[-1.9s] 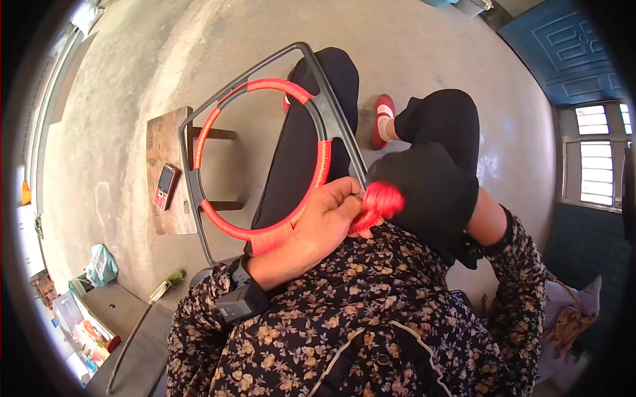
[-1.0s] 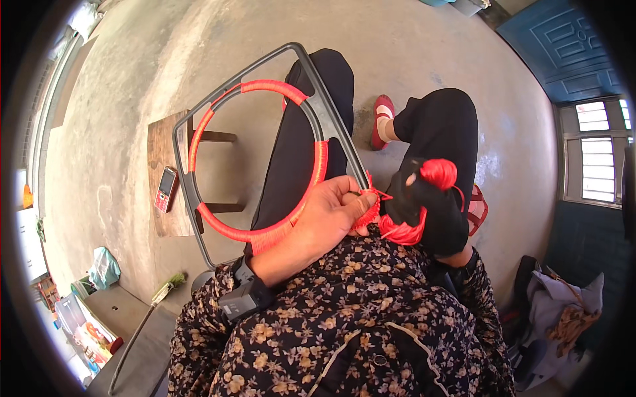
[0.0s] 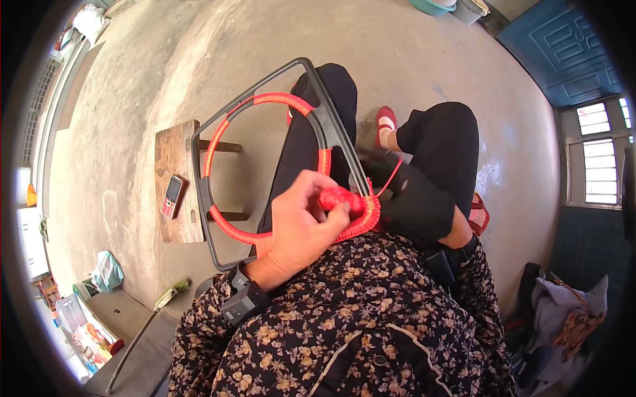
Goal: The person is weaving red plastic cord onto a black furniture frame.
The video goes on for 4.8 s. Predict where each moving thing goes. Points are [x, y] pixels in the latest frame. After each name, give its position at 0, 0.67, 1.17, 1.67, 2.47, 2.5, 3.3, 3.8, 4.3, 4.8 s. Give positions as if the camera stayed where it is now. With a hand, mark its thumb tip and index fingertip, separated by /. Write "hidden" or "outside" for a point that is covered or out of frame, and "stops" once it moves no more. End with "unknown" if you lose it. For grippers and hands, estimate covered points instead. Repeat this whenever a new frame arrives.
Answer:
bundle of red plastic cord: [341, 201] [438, 195] [531, 217] [428, 204] [429, 204] [429, 203] [344, 171] [337, 165] [479, 164] [501, 211]
left hand: [343, 204]/[334, 190] [359, 208]/[339, 180] [365, 197]/[363, 203] [359, 195]/[363, 206] [361, 195]/[366, 211] [362, 195]/[366, 211] [343, 188]/[331, 163] [339, 198]/[324, 159] [350, 207]/[347, 190] [359, 207]/[350, 204]
right hand: [370, 193]/[364, 154] [432, 201]/[439, 173] [535, 200]/[532, 192] [429, 185]/[424, 183] [423, 209]/[423, 194] [421, 211]/[421, 196] [379, 196]/[378, 170] [352, 215]/[338, 191] [482, 175]/[486, 168] [508, 197]/[504, 198]

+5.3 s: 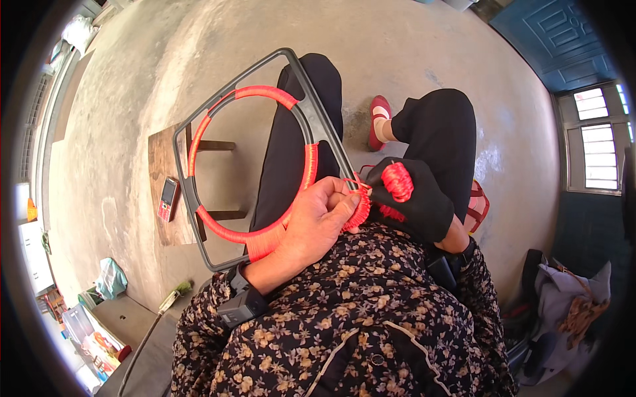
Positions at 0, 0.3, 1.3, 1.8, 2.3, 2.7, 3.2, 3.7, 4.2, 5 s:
bundle of red plastic cord: [396, 191] [408, 195] [396, 223] [343, 197] [401, 140] [521, 194] [397, 200] [398, 197] [422, 186] [403, 197]
left hand: [356, 193]/[353, 199] [356, 193]/[352, 200] [349, 198]/[341, 188] [339, 197]/[330, 186] [339, 195]/[326, 187] [355, 197]/[344, 177] [362, 176]/[364, 190] [362, 179]/[362, 192] [367, 196]/[367, 193] [365, 227]/[343, 190]
right hand: [369, 192]/[372, 181] [390, 205]/[397, 189] [391, 236]/[381, 206] [362, 177]/[356, 133] [400, 147]/[395, 130] [538, 178]/[529, 173] [387, 192]/[376, 180] [380, 187]/[373, 185] [434, 153]/[428, 155] [378, 209]/[376, 179]

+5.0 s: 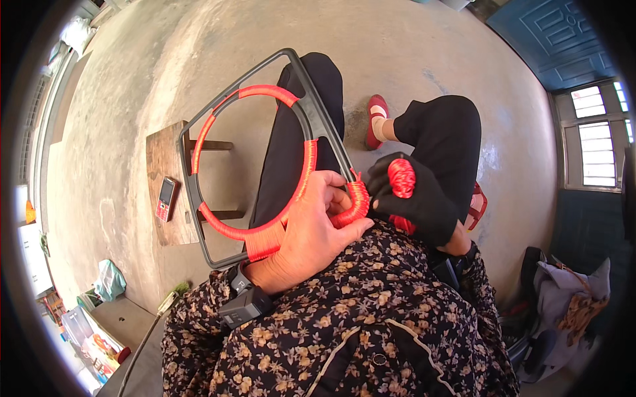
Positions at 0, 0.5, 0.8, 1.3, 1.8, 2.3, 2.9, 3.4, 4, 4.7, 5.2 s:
black furniture frame with red-wrapped ring: [258, 161] [261, 158] [259, 159] [264, 160] [267, 159] [292, 152] [285, 152] [270, 152] [272, 130] [280, 117] [285, 119]
bundle of red plastic cord: [401, 193] [391, 193] [399, 187] [313, 142] [318, 147] [377, 170] [534, 217] [400, 204] [385, 201] [401, 201] [389, 210]
left hand: [365, 223]/[342, 186] [364, 225]/[349, 194] [367, 218]/[348, 188] [325, 184]/[296, 148] [335, 183]/[302, 147] [367, 206]/[378, 181] [369, 205]/[374, 196] [348, 197]/[336, 154] [346, 182]/[333, 142] [354, 201]/[350, 194] [362, 206]/[355, 197]
right hand: [377, 205]/[375, 175] [369, 216]/[367, 187] [382, 183]/[380, 165] [360, 188]/[343, 183] [345, 198]/[335, 176] [401, 185]/[402, 170] [535, 201]/[533, 198] [376, 207]/[378, 202] [366, 203]/[354, 189] [382, 195]/[381, 193] [372, 215]/[371, 197]

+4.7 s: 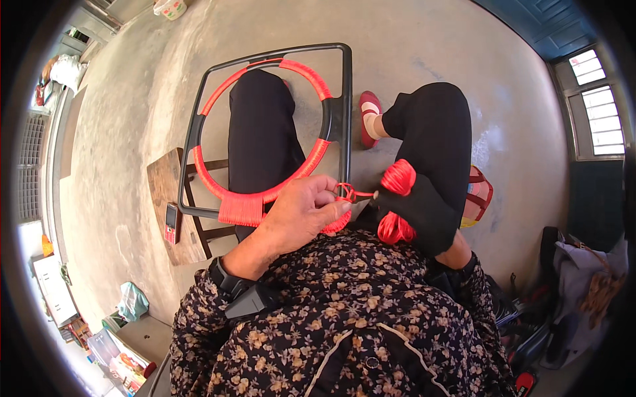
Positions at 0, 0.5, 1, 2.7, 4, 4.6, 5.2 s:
black furniture frame with red-wrapped ring: [264, 133] [268, 134] [264, 137] [259, 142] [247, 142] stops
bundle of red plastic cord: [396, 200] [384, 211] [394, 222] [395, 238] [445, 174] [315, 190] [395, 143]
left hand: [348, 206]/[345, 199] [356, 210]/[349, 202] [350, 210]/[349, 201] [342, 209]/[342, 202] [332, 178]/[334, 186] [316, 192]/[306, 180] [317, 187]/[296, 156]
right hand: [375, 197]/[375, 195] [367, 219]/[363, 200] [380, 233]/[383, 214] [391, 243]/[381, 217] [450, 151]/[436, 136] [335, 207]/[329, 169] [375, 165]/[379, 122]

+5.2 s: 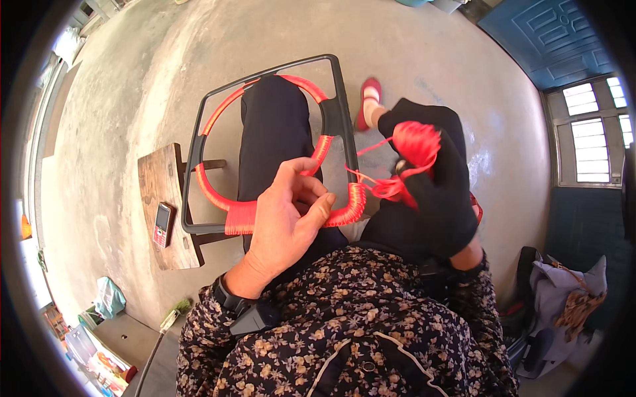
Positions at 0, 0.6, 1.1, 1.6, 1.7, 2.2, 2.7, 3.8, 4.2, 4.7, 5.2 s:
black furniture frame with red-wrapped ring: [266, 147] [259, 144] [263, 141] [264, 140] [264, 140] [265, 140] [259, 141] [250, 146] [256, 142] [259, 144] [254, 145]
bundle of red plastic cord: [408, 164] [469, 221] [376, 193] [387, 190] [377, 195] [382, 197] [372, 207] [418, 225] [398, 192] [404, 208] [413, 190]
left hand: [333, 199]/[314, 166] [339, 202]/[327, 178] [351, 204]/[340, 189] [351, 206]/[340, 188] [351, 207]/[340, 191] [350, 202]/[338, 189] [332, 197]/[325, 210] [325, 197]/[324, 211] [352, 206]/[345, 208] [356, 197]/[348, 213] [338, 204]/[327, 203]
right hand: [389, 182]/[395, 143] [462, 212]/[463, 207] [362, 199]/[360, 170] [365, 188]/[362, 185] [359, 197]/[358, 189] [362, 196]/[362, 185] [354, 205]/[349, 195] [408, 212]/[405, 209] [418, 154]/[409, 166] [416, 180]/[412, 185] [404, 175]/[403, 170]

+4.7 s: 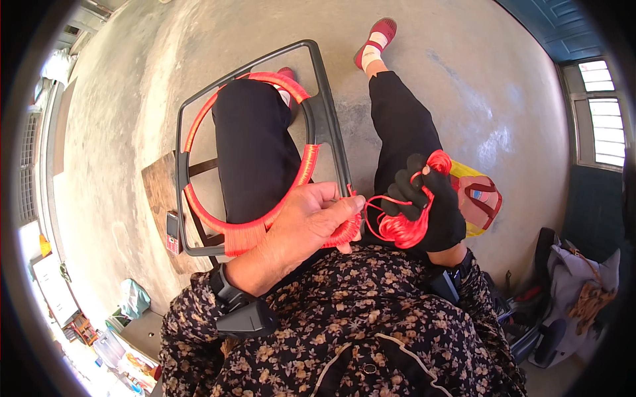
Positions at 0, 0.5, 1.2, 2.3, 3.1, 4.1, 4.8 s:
black furniture frame with red-wrapped ring: [254, 152] [252, 151] [249, 152] [254, 149] [253, 148] [254, 137] [252, 150]
bundle of red plastic cord: [414, 206] [427, 181] [319, 154] [468, 189] [385, 191] [408, 196] [341, 206]
left hand: [360, 198]/[355, 213] [344, 204]/[335, 201] [321, 186]/[309, 164] [348, 206]/[337, 202] [341, 202]/[332, 186] [344, 199]/[340, 199] [332, 196]/[324, 178]
right hand: [427, 175]/[422, 181] [417, 165]/[416, 158] [357, 183]/[346, 155] [504, 195]/[493, 171] [360, 198]/[356, 182] [385, 189]/[379, 187] [334, 205]/[329, 156]

